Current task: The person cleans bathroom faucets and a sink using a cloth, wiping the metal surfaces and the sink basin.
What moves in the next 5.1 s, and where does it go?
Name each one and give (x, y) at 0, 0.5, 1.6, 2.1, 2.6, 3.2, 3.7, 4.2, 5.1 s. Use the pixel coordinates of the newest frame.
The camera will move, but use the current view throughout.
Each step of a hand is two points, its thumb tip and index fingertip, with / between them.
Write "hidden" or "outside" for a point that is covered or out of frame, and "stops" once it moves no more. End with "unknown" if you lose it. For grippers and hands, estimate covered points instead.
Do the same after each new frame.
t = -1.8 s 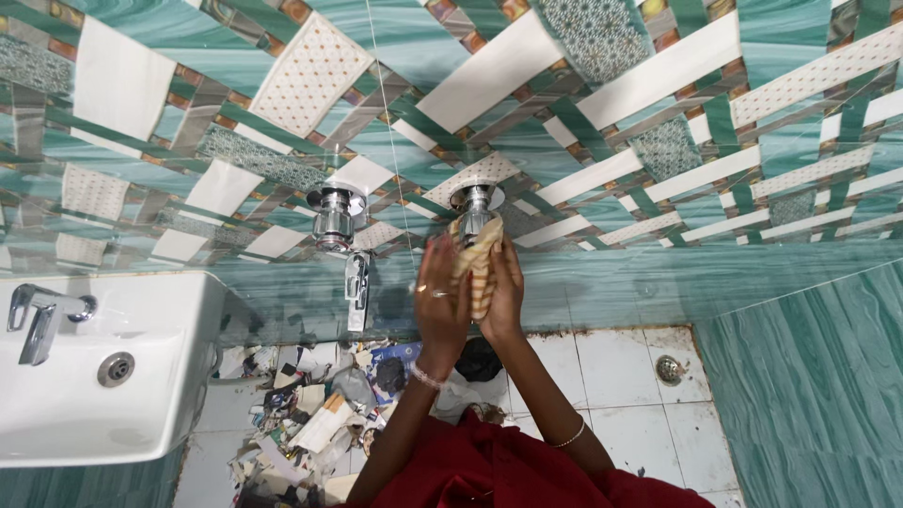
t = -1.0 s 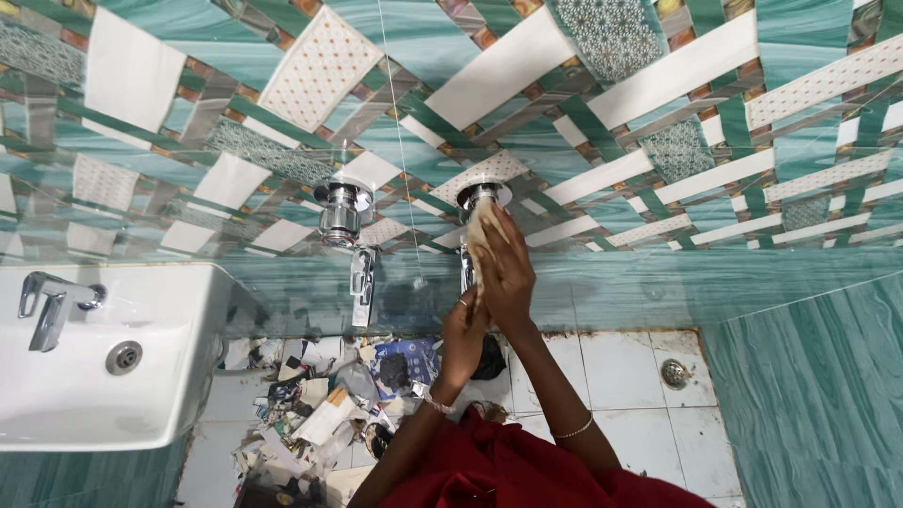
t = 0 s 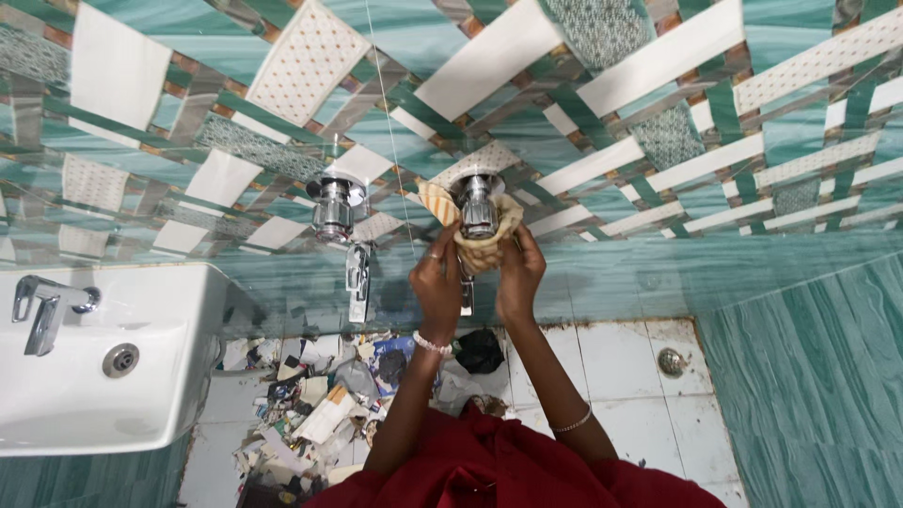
yellow striped cloth: (477, 237) (477, 247) (501, 336) (510, 346) (498, 355) (517, 360) (494, 353) (488, 342) (481, 344)
left hand: (454, 241)/(454, 223) (458, 248)/(453, 233) (454, 354)/(451, 347) (491, 359)/(483, 336) (478, 363)/(468, 348) (493, 399)/(489, 359) (485, 362)/(488, 348) (469, 350)/(465, 341) (454, 340)/(445, 333)
right hand: (509, 238)/(509, 222) (501, 247)/(496, 230) (534, 344)/(540, 320) (520, 374)/(510, 374) (516, 360)/(508, 336) (546, 339)/(528, 325) (544, 345)/(520, 359) (538, 346)/(538, 327) (510, 353)/(509, 322)

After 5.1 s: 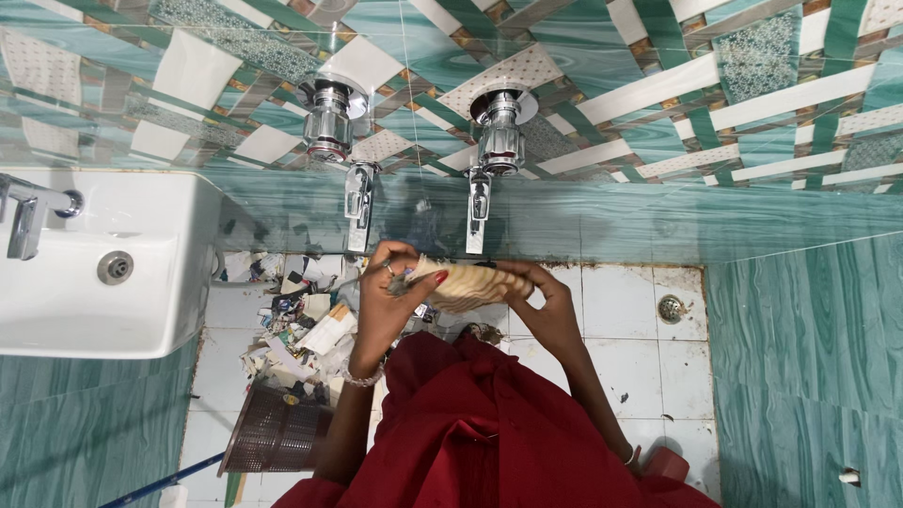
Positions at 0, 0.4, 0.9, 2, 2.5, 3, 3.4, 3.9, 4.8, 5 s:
yellow striped cloth: (468, 285) (456, 269) (465, 259) (477, 186) (481, 185) (479, 238) (481, 243) (478, 239) stops
left hand: (439, 277)/(430, 269) (430, 274)/(424, 273) (425, 264)/(422, 259) (490, 223)/(487, 189) (488, 221)/(486, 189) (530, 236)/(525, 222) (474, 251)/(476, 228) (485, 248)/(466, 223) (485, 255)/(476, 222) (480, 267)/(476, 230)
right hand: (499, 297)/(503, 266) (484, 274)/(478, 277) (516, 256)/(516, 257) (488, 223)/(493, 188) (494, 215)/(494, 191) (504, 227)/(506, 206) (491, 232)/(490, 219) (493, 218)/(506, 196) (498, 247)/(493, 222) (486, 259)/(489, 231)

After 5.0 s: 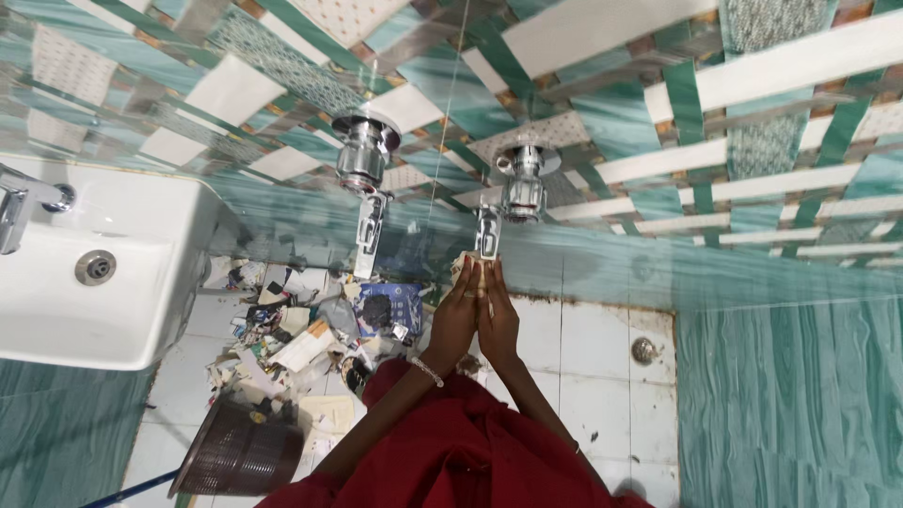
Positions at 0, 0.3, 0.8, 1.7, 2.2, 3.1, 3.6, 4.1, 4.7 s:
yellow striped cloth: (473, 268) (468, 252) (475, 264) (487, 260) (478, 286) (466, 260) (469, 258) (479, 237) (487, 288)
left hand: (477, 296)/(477, 260) (480, 268)/(476, 242) (479, 271)/(466, 240) (478, 296)/(487, 293) (432, 308)/(445, 307) (452, 293)/(459, 262) (442, 308)/(443, 270) (419, 315)/(426, 288) (421, 318)/(429, 298)
right hand: (485, 289)/(490, 262) (485, 261)/(488, 242) (488, 264)/(494, 245) (502, 246)/(497, 234) (496, 253)/(491, 242) (466, 266)/(484, 249) (460, 269)/(469, 240) (461, 235)/(476, 220) (460, 293)/(468, 274)

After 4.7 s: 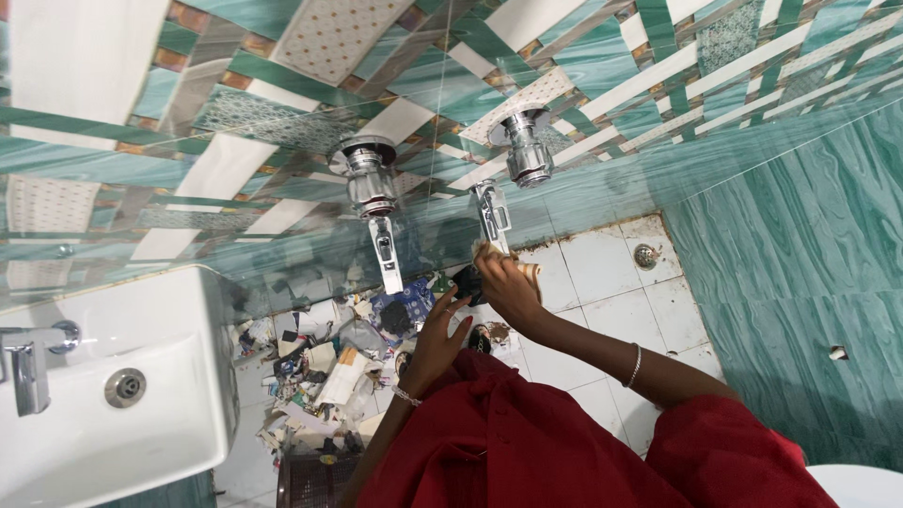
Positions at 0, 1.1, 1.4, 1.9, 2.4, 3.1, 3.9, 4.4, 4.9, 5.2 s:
yellow striped cloth: (516, 268) (532, 276) (488, 268) (514, 267) (503, 228) (509, 207) (512, 235) (517, 242) (550, 260) (526, 233)
left hand: (471, 319)/(470, 299) (480, 320)/(479, 301) (480, 319)/(474, 304) (491, 306)/(485, 282) (491, 327)/(487, 305) (484, 321)/(479, 303) (490, 329)/(485, 313) (508, 268)/(498, 250) (515, 267)/(497, 245) (522, 256)/(499, 243)
right hand: (494, 283)/(494, 263) (553, 260)/(551, 240) (503, 258)/(504, 235) (526, 241)/(509, 236) (504, 225)/(515, 193) (513, 204)/(516, 176) (522, 222)/(504, 206) (520, 240)/(530, 224) (550, 229)/(533, 231) (552, 192)/(519, 210)

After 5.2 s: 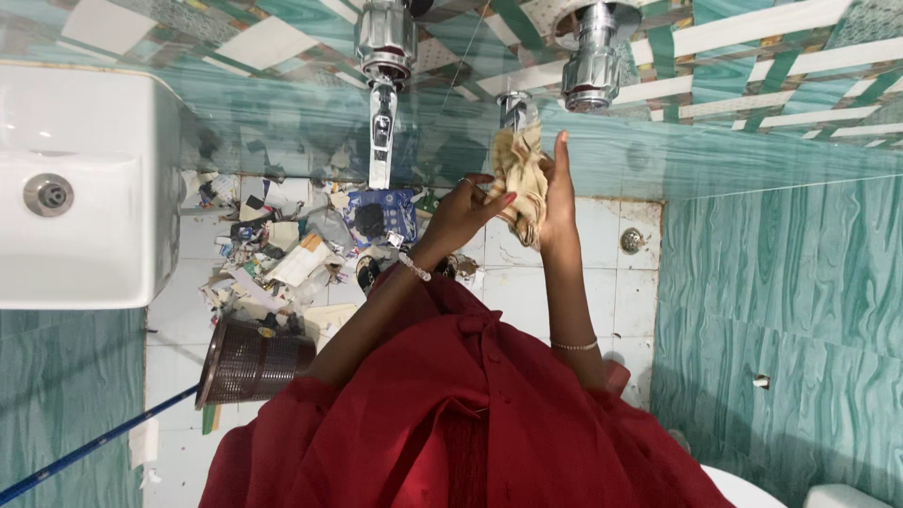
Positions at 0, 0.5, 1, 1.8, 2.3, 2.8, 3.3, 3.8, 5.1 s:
yellow striped cloth: (519, 181) (511, 176) (503, 196) (485, 212) (506, 219) (500, 253) (519, 274) (617, 231) (539, 172)
left hand: (507, 203)/(487, 182) (505, 162)/(499, 165) (484, 205)/(477, 209) (485, 248)/(486, 249) (489, 238)/(491, 243) (468, 272)/(463, 266) (486, 285)/(483, 274) (476, 264)/(479, 259) (465, 319)/(467, 316)
right hand: (562, 147)/(521, 154) (530, 157)/(522, 149) (522, 167)/(515, 170) (499, 211)/(499, 189) (520, 198)/(524, 187) (532, 235)/(531, 230) (516, 260)/(515, 247) (600, 231)/(613, 229) (536, 201)/(550, 157)

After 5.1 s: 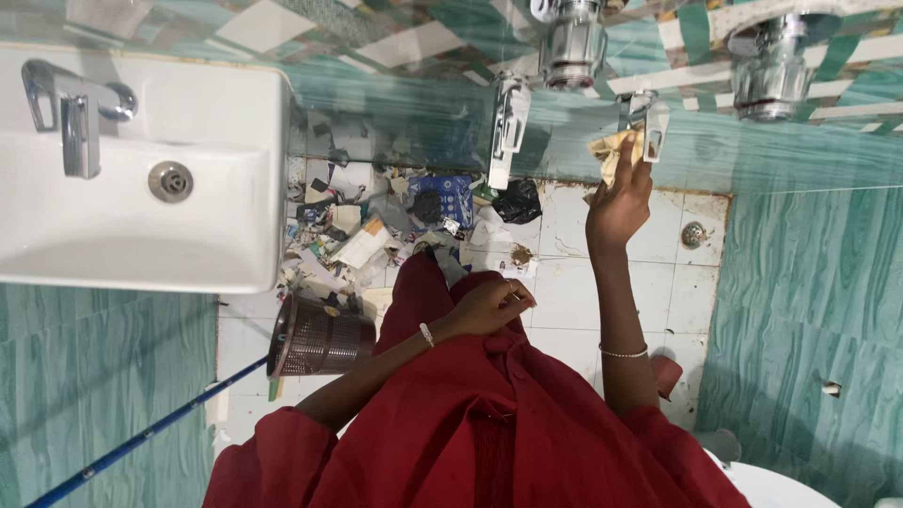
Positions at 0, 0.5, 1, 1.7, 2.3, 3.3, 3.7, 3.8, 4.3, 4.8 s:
yellow striped cloth: (615, 155) (597, 187) (628, 306) (536, 314) (432, 213) (331, 30) outside outside outside (295, 11)
left hand: (526, 305)/(527, 302) (546, 326)/(547, 322) (551, 377)/(550, 368) (501, 388)/(502, 377) (422, 301)/(426, 294) (283, 158)/(270, 127) outside outside outside outside
right hand: (607, 187)/(629, 140) (602, 204)/(611, 166) (667, 309)/(645, 287) (587, 306)/(552, 287) (482, 193)/(444, 180) (348, 35)/(334, 18) (310, 9)/outside (300, 17)/outside outside outside

